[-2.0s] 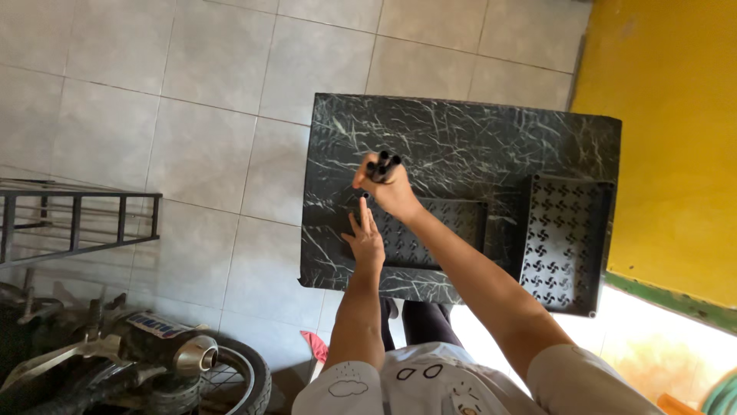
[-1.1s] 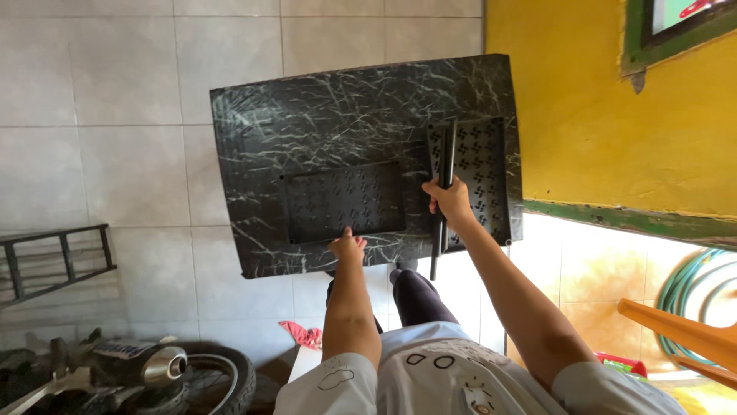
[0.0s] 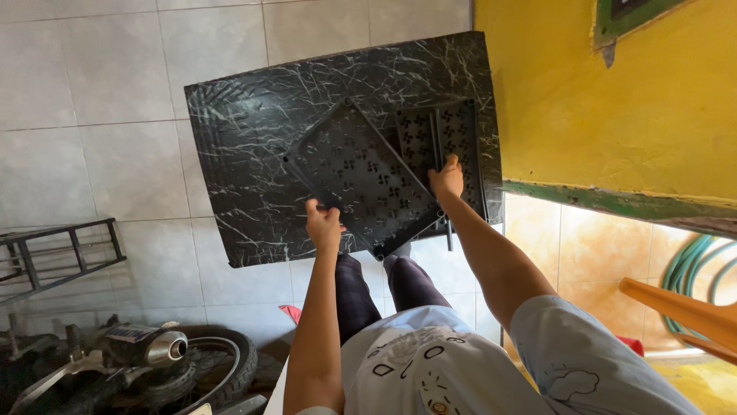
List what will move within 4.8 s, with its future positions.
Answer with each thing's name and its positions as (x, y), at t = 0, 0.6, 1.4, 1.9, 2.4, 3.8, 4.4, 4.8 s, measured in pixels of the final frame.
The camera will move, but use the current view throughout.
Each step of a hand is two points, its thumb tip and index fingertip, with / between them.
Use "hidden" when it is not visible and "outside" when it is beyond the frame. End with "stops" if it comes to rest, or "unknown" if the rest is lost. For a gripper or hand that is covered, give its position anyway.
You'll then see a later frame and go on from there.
black perforated plastic tray: (362, 179) (394, 181) (438, 172) (440, 169) (440, 168) (458, 181) stops
left hand: (334, 209)/(321, 201) (353, 199)/(344, 190) (397, 181)/(388, 170) (399, 177)/(390, 167) (401, 175)/(393, 164) (431, 225)/(432, 218) (460, 233)/(451, 210) (465, 198)/(459, 171)
right hand: (432, 173)/(450, 160) (443, 195)/(455, 175) (475, 176)/(479, 165) (478, 173)/(479, 159) (477, 172)/(480, 156) (489, 220)/(482, 211) (506, 225)/(505, 208) (507, 199)/(507, 179)

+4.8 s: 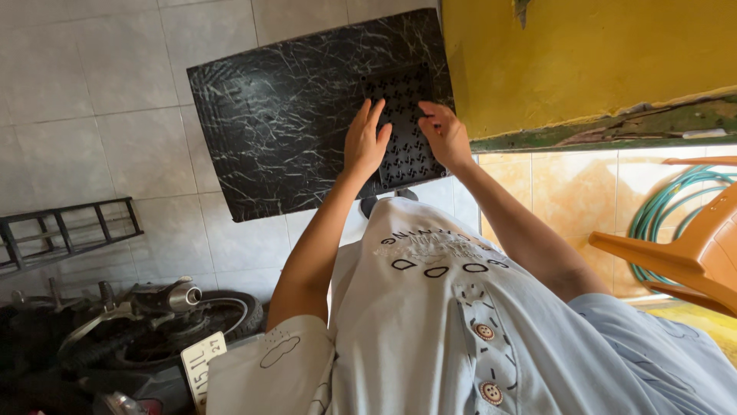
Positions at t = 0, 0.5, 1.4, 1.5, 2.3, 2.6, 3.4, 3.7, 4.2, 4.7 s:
black perforated plastic tray: (404, 129) (404, 129) (394, 132) (395, 131) (391, 126) (361, 130) (291, 139) (286, 141) (297, 139) (294, 140)
left hand: (389, 124)/(380, 98) (394, 124)/(389, 99) (365, 146)/(356, 130) (365, 146)/(358, 132) (367, 152)/(353, 139) (346, 160)/(340, 156) (293, 173)/(293, 176) (264, 183)/(250, 192) (265, 180)/(259, 175) (267, 183)/(264, 181)
right hand: (422, 120)/(423, 103) (413, 109)/(424, 93) (428, 144)/(434, 124) (431, 144)/(436, 128) (439, 133)/(438, 122) (408, 119)/(407, 107) (353, 146)/(355, 136) (347, 145)/(352, 136) (356, 151)/(361, 141) (356, 150)/(361, 137)

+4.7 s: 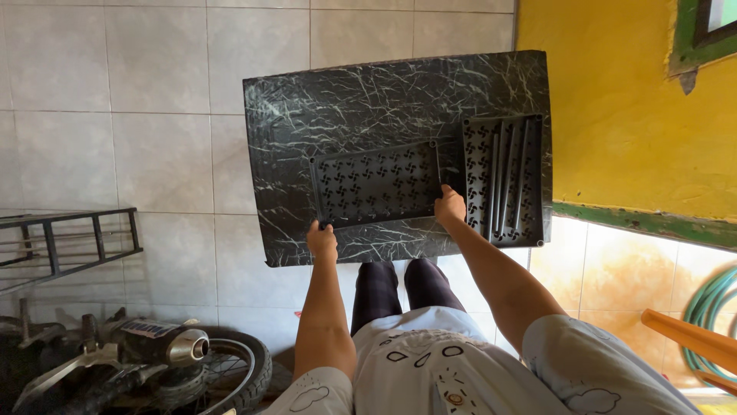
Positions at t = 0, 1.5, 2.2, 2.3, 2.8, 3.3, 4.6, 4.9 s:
black plastic tube: (494, 182) (494, 182) (494, 182) (494, 182) (492, 176) (458, 214) (469, 170) (457, 156)
left hand: (331, 224)/(325, 220) (348, 229)/(327, 225) (364, 228)/(344, 220) (363, 229)/(343, 221) (363, 232)/(346, 224) (424, 208)/(420, 195) (388, 224)/(366, 220) (390, 221)/(368, 217)
right hand: (437, 201)/(443, 186) (464, 192)/(472, 180) (478, 204)/(494, 193) (481, 203)/(496, 194) (483, 193)/(492, 185) (452, 189)/(441, 184) (461, 157)/(449, 158) (450, 150)/(442, 152)

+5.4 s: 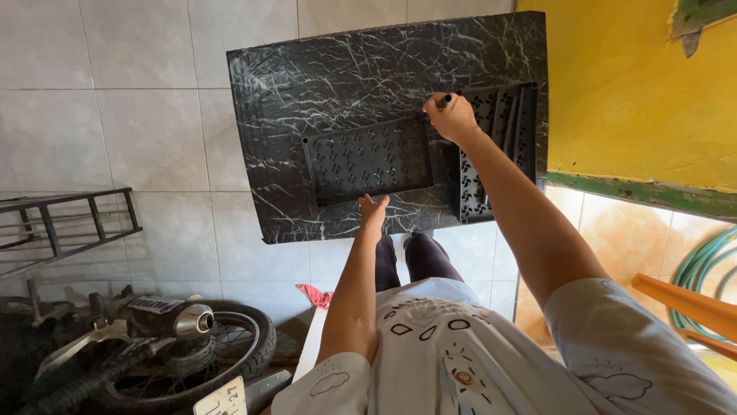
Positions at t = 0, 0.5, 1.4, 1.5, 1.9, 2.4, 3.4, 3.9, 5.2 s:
black plastic tube: (494, 129) (494, 129) (494, 129) (490, 146) (485, 146) (452, 164) (318, 173) (306, 167) (295, 140)
left hand: (388, 195)/(364, 192) (393, 196)/(362, 196) (377, 195)/(358, 193) (377, 195)/(359, 192) (376, 195)/(358, 193) (389, 183)/(382, 176) (323, 168)/(323, 159) (318, 165)/(320, 157) (281, 137)/(298, 133)
right hand: (432, 100)/(427, 111) (434, 105)/(429, 114) (477, 143)/(490, 133) (483, 157)/(497, 145) (479, 166)/(491, 159) (446, 178)/(450, 179) (332, 176)/(320, 168) (310, 180)/(302, 166) (287, 138)/(291, 138)

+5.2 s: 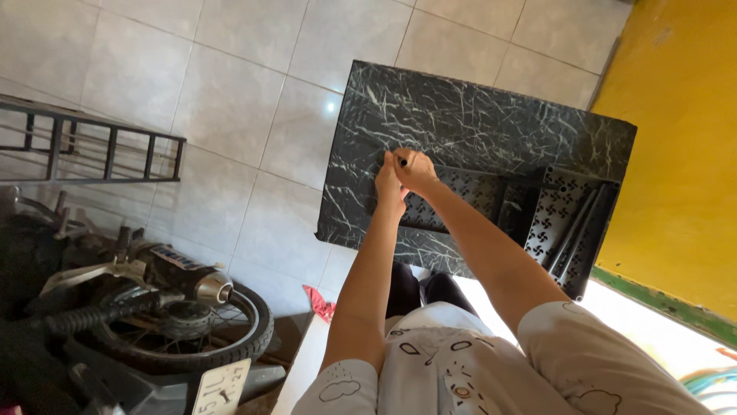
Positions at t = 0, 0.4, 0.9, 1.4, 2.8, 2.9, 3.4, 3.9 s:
black plastic tube: (572, 234) (572, 234) (572, 234) (563, 233) (524, 263) (521, 265) (522, 259) (545, 262)
left hand: (387, 155)/(398, 156) (388, 153)/(387, 149) (392, 179)/(387, 174) (476, 213)/(470, 210) (525, 251)/(525, 238) (519, 251)/(522, 239) (504, 250)/(505, 244) (463, 257)/(463, 249)
right hand: (394, 158)/(395, 159) (394, 157)/(392, 154) (453, 193)/(457, 185) (557, 252)/(564, 249) (541, 281)/(537, 264) (544, 283)/(536, 267) (549, 282)/(548, 270) (556, 264)/(553, 258)

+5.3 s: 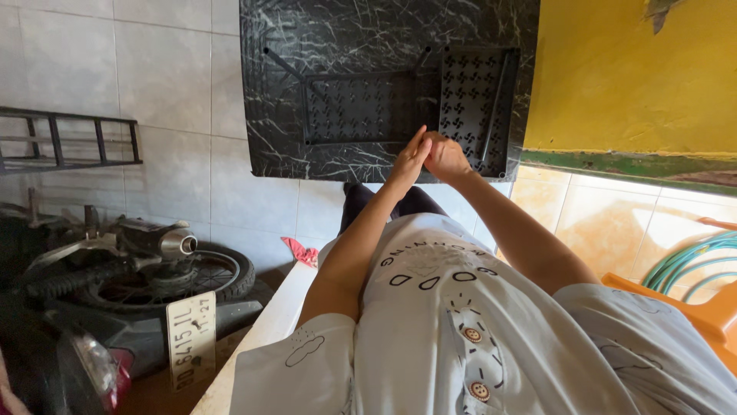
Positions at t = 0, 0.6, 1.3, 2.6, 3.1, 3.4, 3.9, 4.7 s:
black plastic tube: (427, 143) (423, 142) (415, 133) stops
black plastic tube: (494, 107) (494, 107) (494, 107) (479, 109) (415, 96) (350, 98) (275, 110) (281, 115)
left hand: (431, 138)/(425, 125) (428, 139)/(422, 127) (422, 131)/(424, 128) (420, 119)/(424, 119) (402, 113)/(403, 96) (344, 111)/(338, 96) (278, 117)/(277, 113) (280, 123)/(282, 119)
right hand: (423, 147)/(425, 144) (420, 144)/(423, 141) (453, 143)/(453, 126) (470, 124)/(463, 125) (413, 100)/(412, 91) (338, 101)/(335, 94) (264, 116)/(261, 108) (269, 119)/(270, 115)

